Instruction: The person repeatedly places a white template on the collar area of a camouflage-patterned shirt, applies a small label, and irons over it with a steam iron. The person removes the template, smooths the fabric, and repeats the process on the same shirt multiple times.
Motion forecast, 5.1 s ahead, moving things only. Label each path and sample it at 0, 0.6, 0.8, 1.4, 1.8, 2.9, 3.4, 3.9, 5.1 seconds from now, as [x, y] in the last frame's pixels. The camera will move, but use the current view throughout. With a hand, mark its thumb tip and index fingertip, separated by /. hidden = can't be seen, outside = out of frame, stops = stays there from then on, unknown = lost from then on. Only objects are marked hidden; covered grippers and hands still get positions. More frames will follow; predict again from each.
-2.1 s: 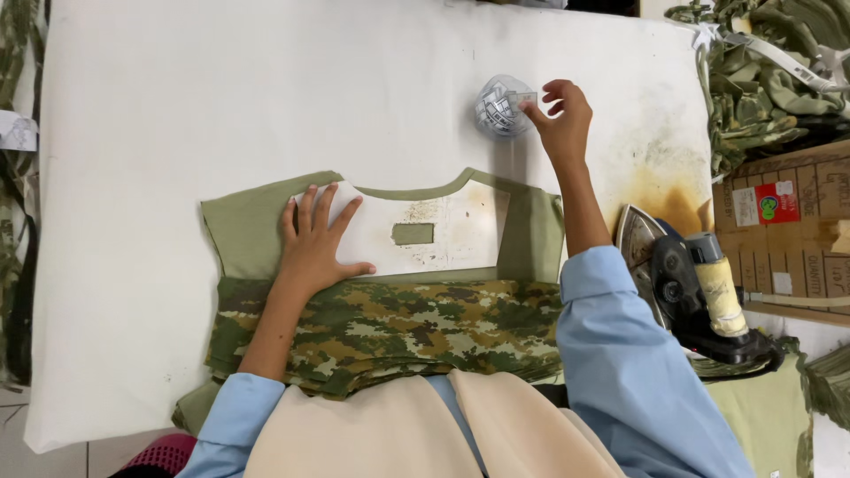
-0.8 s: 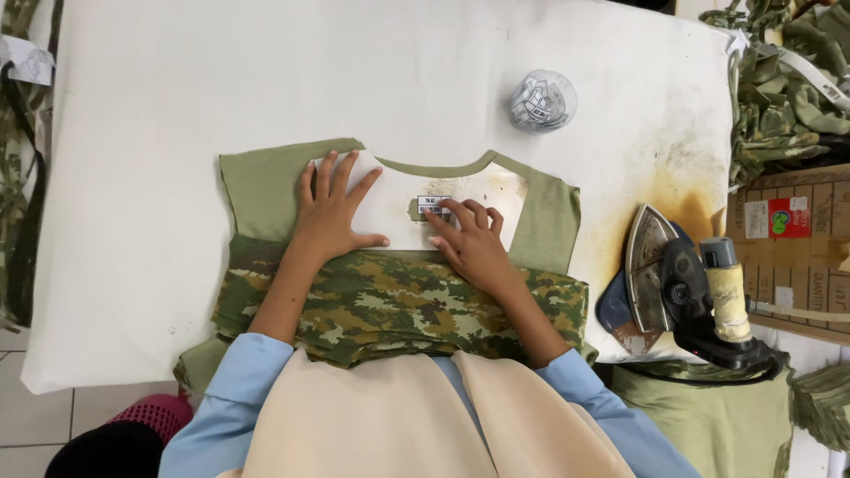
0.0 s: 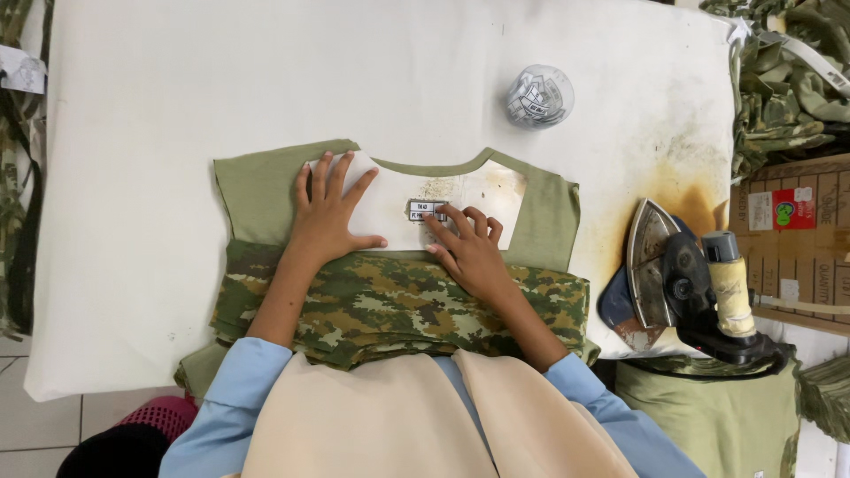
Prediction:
white neckline template with cutout: [412, 208] [412, 208] [412, 208] [412, 208] [412, 208] [412, 208] [413, 211] [312, 106] [314, 92]
steam iron: [693, 281] [693, 281] [693, 281] [688, 281] [668, 270] [510, 219] [679, 295] [685, 287] [685, 287]
green and camouflage shirt panel: [402, 308] [402, 308] [402, 308] [402, 308] [402, 308] [402, 308] [402, 308] [403, 304] [407, 210]
left hand: [386, 245]/[373, 172] [384, 246]/[373, 173] [384, 245]/[373, 173] [385, 243]/[374, 170] [386, 245]/[374, 172] [329, 173]/[311, 155] [319, 162]/[320, 167] [188, 77]/[189, 77] [281, 141]/[292, 129]
right hand: [429, 247]/[425, 216] [432, 246]/[426, 215] [431, 245]/[425, 216] [700, 258]/[742, 242] [685, 243]/[696, 243] [512, 228]/[533, 194] [691, 255]/[710, 280] [514, 350]/[522, 321] [562, 174]/[571, 156]

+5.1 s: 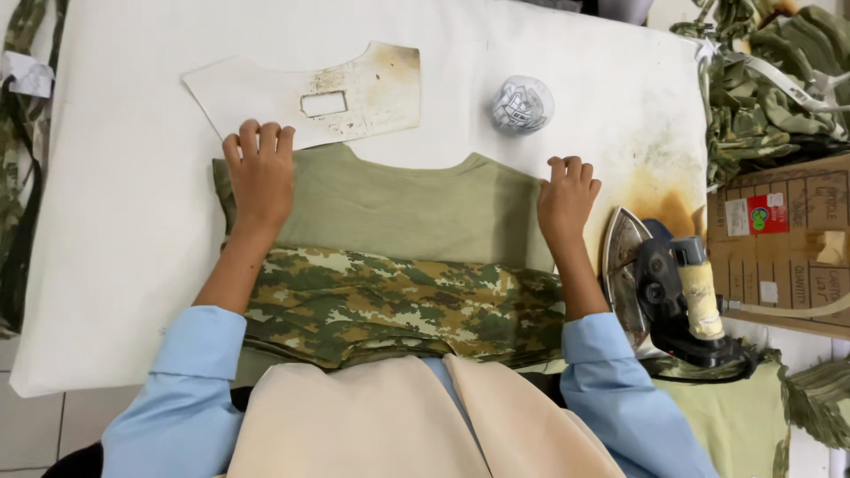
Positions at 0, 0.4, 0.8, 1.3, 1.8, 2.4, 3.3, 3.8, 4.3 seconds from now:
white neckline template with cutout: [311, 104] [311, 104] [311, 104] [320, 91] [401, 210] stops
left hand: [276, 148]/[287, 137] [362, 209]/[359, 169] [351, 210]/[328, 167] [339, 203]/[314, 157] [302, 175]/[266, 133] [382, 239]/[343, 165] [365, 249]/[345, 174] [365, 243]/[349, 176] [366, 241]/[350, 177]
right hand: [544, 183]/[552, 165] [484, 189]/[478, 171] [446, 133]/[446, 142] [355, 115]/[340, 107] [444, 238]/[457, 197] [456, 216]/[471, 181] [442, 228]/[471, 180] stops

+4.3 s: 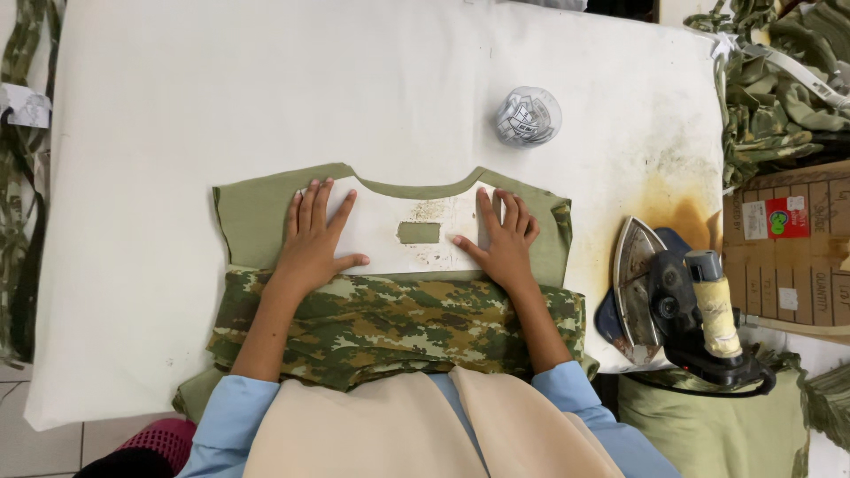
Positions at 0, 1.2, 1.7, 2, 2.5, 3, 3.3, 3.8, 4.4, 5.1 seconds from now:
small printed size label: hidden hidden [528, 119] [532, 117] [533, 118] [525, 113] [529, 114] [552, 98] [418, 226] [416, 235]
right hand: [451, 240]/[479, 192] [540, 146]/[544, 140] [537, 115]/[535, 110] [545, 109]/[542, 96] [543, 110]/[538, 106] [534, 135]/[527, 122] [535, 116]/[533, 112] [565, 93]/[559, 94] [419, 226]/[420, 208] [423, 257]/[415, 240]

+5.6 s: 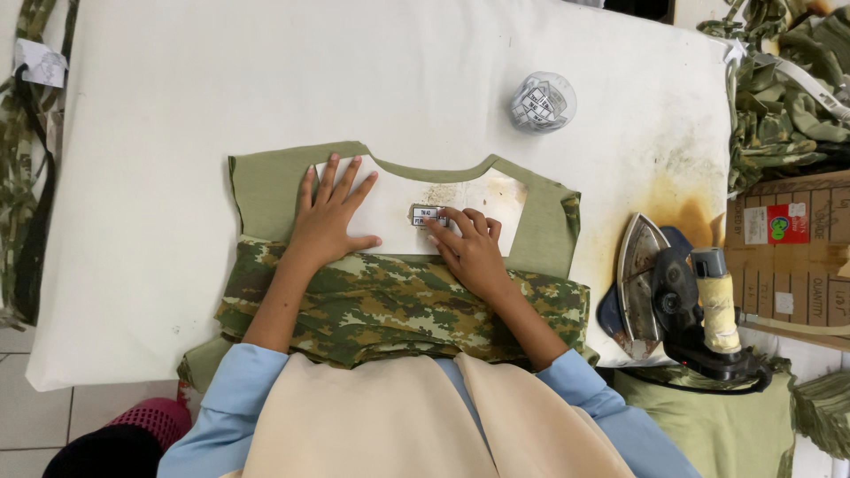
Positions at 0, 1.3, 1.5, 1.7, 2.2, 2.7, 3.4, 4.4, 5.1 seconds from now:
steam iron: [681, 297] [681, 297] [681, 297] [680, 286] [553, 234] [456, 218] [669, 276] [681, 283] [681, 283]
green and camouflage shirt panel: [405, 307] [405, 307] [405, 307] [405, 307] [405, 307] [405, 307] [405, 307] [405, 297] [415, 211]
left hand: [381, 244]/[375, 176] [382, 243]/[375, 175] [378, 239]/[375, 171] [377, 241]/[373, 172] [381, 242]/[374, 175] [310, 199]/[320, 174] [340, 172]/[329, 161] [477, 340]/[469, 313] [316, 152]/[312, 147]
right hand: [434, 239]/[427, 222] [529, 229]/[532, 209] [681, 235]/[757, 224] [690, 268]/[703, 272] [546, 242]/[573, 212] [443, 239]/[459, 205] [677, 243]/[699, 232] [507, 310]/[508, 315] [566, 191]/[565, 187]

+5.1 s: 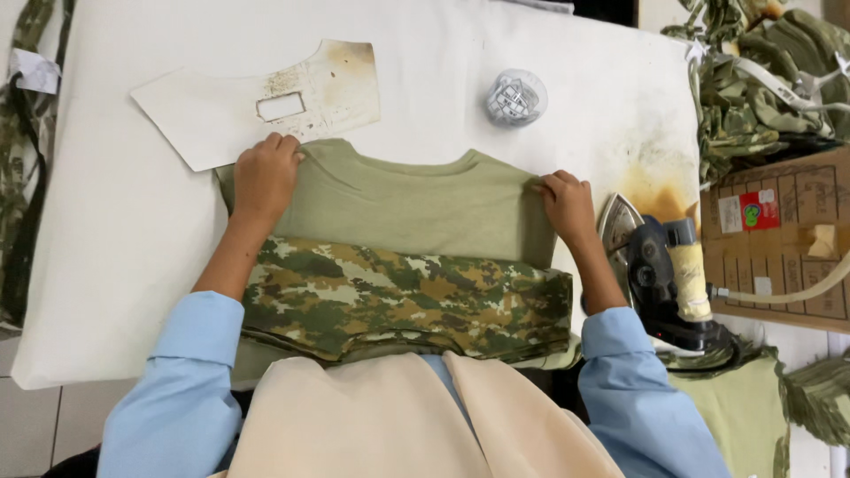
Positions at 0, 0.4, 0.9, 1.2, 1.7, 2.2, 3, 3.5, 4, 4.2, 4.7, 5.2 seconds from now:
white neckline template with cutout: [267, 108] [267, 108] [267, 108] [255, 109] [337, 94] [397, 207] stops
left hand: [299, 156]/[294, 151] [372, 210]/[374, 179] [353, 197]/[339, 153] [351, 194]/[336, 153] [321, 188]/[310, 148] [344, 178]/[332, 145] [363, 242]/[348, 175] stops
right hand: [540, 187]/[539, 183] [448, 201]/[469, 166] [355, 131]/[340, 100] [328, 146]/[293, 109] [395, 159]/[378, 114] [452, 217]/[475, 179] [441, 220]/[469, 176] [444, 217]/[469, 174] [443, 219]/[470, 175] [442, 220]/[471, 176] [442, 219]/[471, 177] [524, 122]/[529, 122]

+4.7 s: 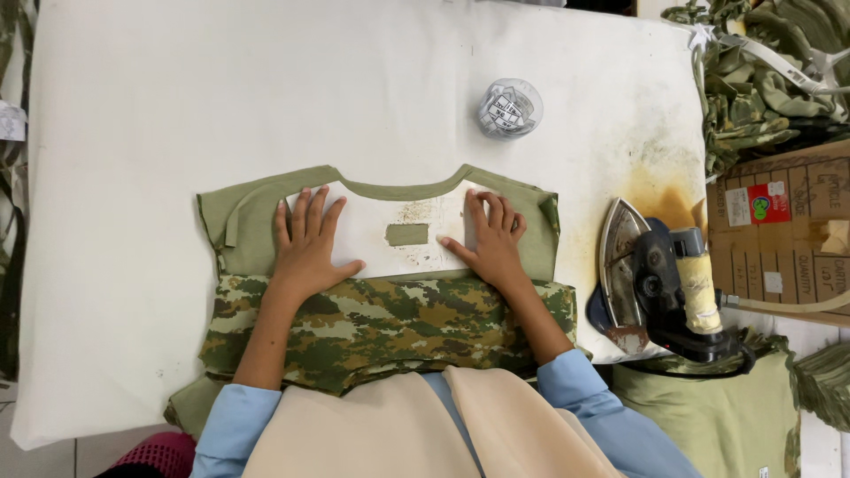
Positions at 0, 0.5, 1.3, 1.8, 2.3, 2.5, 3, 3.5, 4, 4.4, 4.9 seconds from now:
small printed size label: hidden hidden [502, 120] [521, 106] [512, 116] [514, 114] [533, 88] [405, 233] stops
right hand: [440, 241]/[468, 193] [521, 135]/[526, 135] [508, 113]/[505, 113] [532, 83]/[537, 100] [513, 100]/[518, 98] [520, 97]/[528, 102] [540, 79]/[542, 80] [406, 229]/[406, 221] [414, 242]/[409, 235] [413, 253]/[404, 237] [441, 252]/[431, 237]

